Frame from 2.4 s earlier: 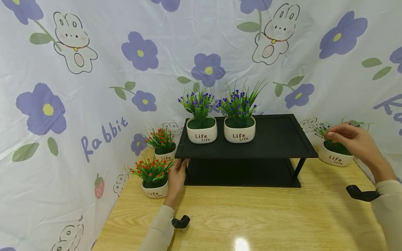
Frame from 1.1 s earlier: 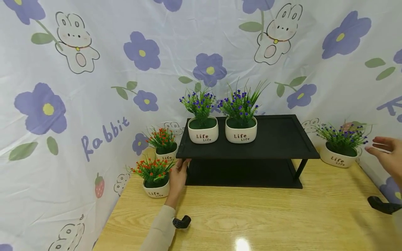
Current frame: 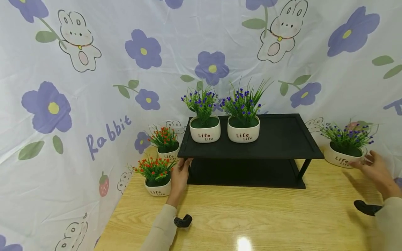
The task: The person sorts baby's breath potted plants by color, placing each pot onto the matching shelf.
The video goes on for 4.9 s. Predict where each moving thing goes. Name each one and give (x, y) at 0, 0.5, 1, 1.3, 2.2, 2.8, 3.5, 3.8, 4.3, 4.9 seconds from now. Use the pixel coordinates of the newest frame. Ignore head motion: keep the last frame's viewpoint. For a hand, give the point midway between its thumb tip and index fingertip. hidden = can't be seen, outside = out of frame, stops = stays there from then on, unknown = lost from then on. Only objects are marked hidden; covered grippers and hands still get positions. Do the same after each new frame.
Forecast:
white pot with purple flowers: (345, 148) (344, 149) (343, 150) (342, 151) (343, 153) (344, 154) (349, 148) (348, 142) (345, 133) (341, 122)
right hand: (353, 154) (348, 157) (342, 156) (338, 156) (337, 158) (339, 159) (344, 155) (343, 149) (341, 139) (339, 128)

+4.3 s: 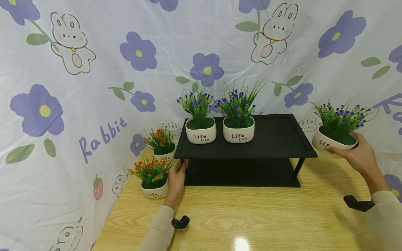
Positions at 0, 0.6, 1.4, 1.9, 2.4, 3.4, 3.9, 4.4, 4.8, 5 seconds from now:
white pot with purple flowers: (337, 132) (332, 121) (311, 113) (294, 115) (286, 117) (282, 118) stops
right hand: (333, 138) (331, 127) (305, 120) (288, 120) (283, 121) (281, 121) (280, 121) (288, 117) (299, 120) (304, 124)

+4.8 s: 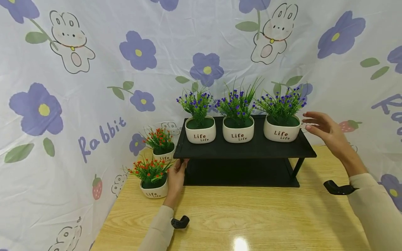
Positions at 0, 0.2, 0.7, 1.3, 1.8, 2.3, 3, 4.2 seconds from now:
left hand: (182, 158) (182, 158) (182, 158) (182, 158) (182, 158) (180, 158) (178, 161) (151, 184)
right hand: (298, 120) (303, 124) (310, 135) (296, 154) (289, 152) stops

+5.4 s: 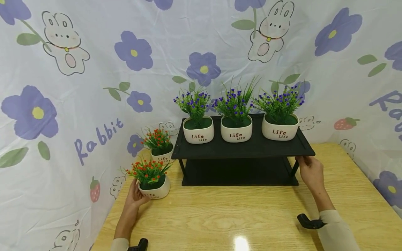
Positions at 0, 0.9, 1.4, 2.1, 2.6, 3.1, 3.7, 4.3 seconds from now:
white pot with orange-red flowers: (152, 180) (154, 182) (154, 182) (153, 181) (153, 179) (157, 176) (169, 176) (188, 177)
left hand: (139, 184) (149, 183) (150, 183) (149, 182) (150, 179) (154, 178) (165, 177) (183, 177)

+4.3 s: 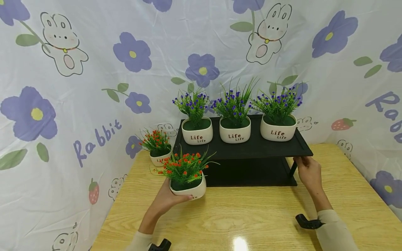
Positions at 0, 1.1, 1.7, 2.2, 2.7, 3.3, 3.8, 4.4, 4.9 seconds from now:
white pot with orange-red flowers: (187, 178) (229, 180) (248, 184) (255, 183) (259, 179) (262, 174) (260, 171) (257, 167) (256, 164)
left hand: (182, 178) (222, 179) (241, 185) (248, 182) (251, 179) (256, 174) (254, 168) (248, 161) (248, 157)

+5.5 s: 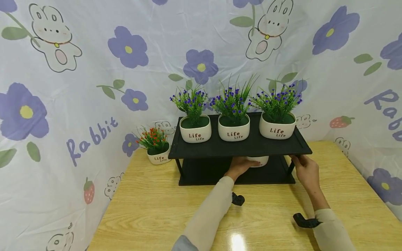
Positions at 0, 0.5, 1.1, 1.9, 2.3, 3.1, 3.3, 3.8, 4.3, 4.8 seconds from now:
left hand: (249, 154) (248, 156) (249, 155) (234, 152) (224, 155) (205, 164) (199, 167) (180, 170) (164, 166) (151, 160)

